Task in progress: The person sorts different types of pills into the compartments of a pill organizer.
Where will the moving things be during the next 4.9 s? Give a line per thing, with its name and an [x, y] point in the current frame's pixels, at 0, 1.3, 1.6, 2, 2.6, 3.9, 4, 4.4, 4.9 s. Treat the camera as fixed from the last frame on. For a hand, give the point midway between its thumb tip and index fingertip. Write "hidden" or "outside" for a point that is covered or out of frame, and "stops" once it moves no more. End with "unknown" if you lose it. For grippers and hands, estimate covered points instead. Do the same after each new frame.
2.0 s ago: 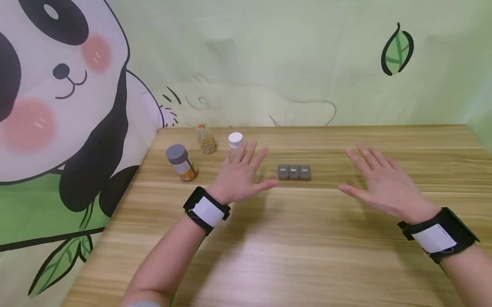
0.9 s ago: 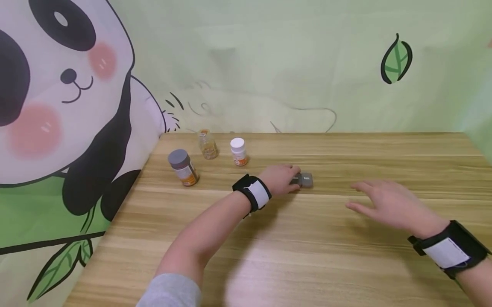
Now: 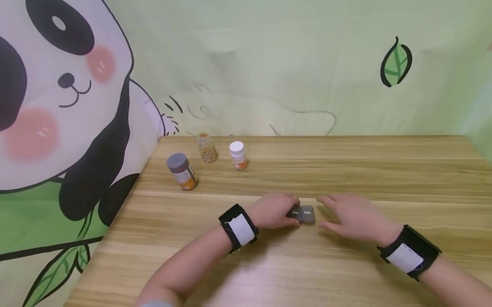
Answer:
white pill bottle with orange label: [239, 159] [239, 159] [239, 159] [239, 159] [240, 159] [247, 210] [252, 222] [286, 246] [303, 249]
white bottle cap: [237, 148] [237, 148] [237, 148] [237, 148] [237, 148] [245, 200] [250, 211] [286, 236] [305, 240]
left hand: [292, 211] [292, 211] [291, 212] [290, 200] [235, 145] [248, 206] [252, 216] [282, 240] [299, 242]
right hand: [310, 207] [301, 193] [299, 193] [304, 192] [317, 191] [321, 220] [320, 222] [308, 233] [295, 239]

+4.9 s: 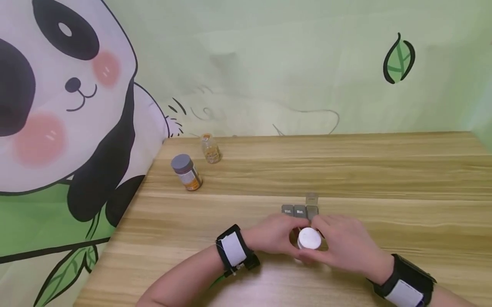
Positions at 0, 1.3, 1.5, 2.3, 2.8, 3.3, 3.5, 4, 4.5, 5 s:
white bottle cap: [310, 239] [312, 239] [311, 239] [311, 242] [312, 239] [311, 239] [312, 239] [311, 239] [311, 239] [328, 222]
right hand: [300, 238] [312, 233] [309, 238] [294, 237] [305, 236] [300, 235] [301, 234] [304, 236] [295, 234] [312, 219]

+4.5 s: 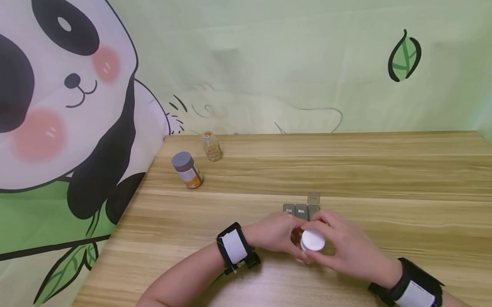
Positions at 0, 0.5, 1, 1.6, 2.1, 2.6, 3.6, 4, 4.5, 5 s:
white pill bottle with orange label: [311, 251] [312, 248] [311, 248] [312, 247] [312, 247] [312, 248] [311, 248] [322, 235] [338, 205] [332, 205]
white bottle cap: [313, 240] [330, 223] [366, 208] [365, 215] [366, 218] [362, 220] stops
left hand: [303, 242] [305, 242] [305, 243] [305, 242] [306, 243] [299, 231] [292, 209] stops
right hand: [296, 233] [313, 219] [346, 202] [349, 208] [351, 211] [332, 219] [298, 240] [309, 225] [320, 202] [318, 203]

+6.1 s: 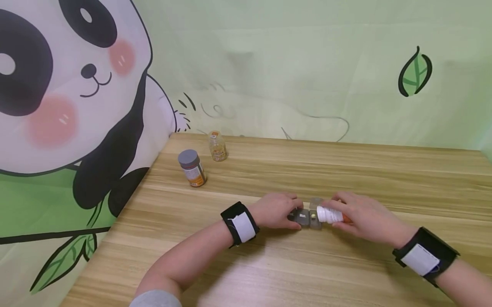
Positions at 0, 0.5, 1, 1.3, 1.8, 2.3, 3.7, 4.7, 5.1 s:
white pill bottle with orange label: [332, 215] [330, 214] [331, 214] [335, 216] [339, 228] [324, 253] stops
white bottle cap: [368, 229] [368, 229] [368, 229] [368, 229] [368, 229] [368, 229] [368, 229] [368, 220] [355, 217]
right hand: [317, 211] [316, 211] [317, 211] [320, 211] [323, 219] [313, 244] [350, 218] [349, 216] [338, 214]

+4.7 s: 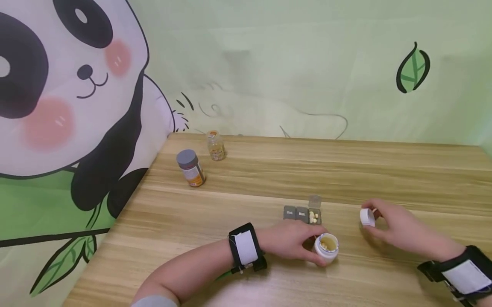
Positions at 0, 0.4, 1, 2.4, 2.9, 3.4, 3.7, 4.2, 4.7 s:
white bottle cap: [367, 217] [353, 216] [330, 240] stops
right hand: [349, 213] [337, 212] [322, 235] [315, 239] [315, 240] [319, 239] [322, 237] [315, 237] [318, 240]

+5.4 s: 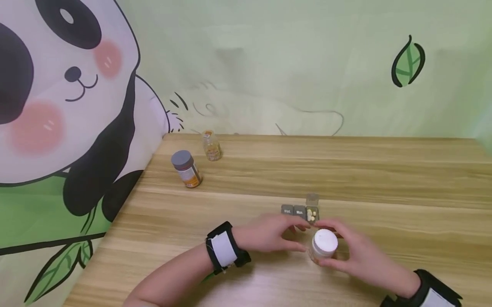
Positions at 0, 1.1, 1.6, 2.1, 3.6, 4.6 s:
white pill bottle with orange label: [322, 249] [360, 217] [382, 192] stops
white bottle cap: [325, 241] [366, 206] [388, 181] stops
left hand: [301, 232] [288, 215] [285, 212] [286, 205] [286, 209] [284, 209]
right hand: [308, 236] [346, 206] [367, 185] [343, 183] [304, 214] [290, 210]

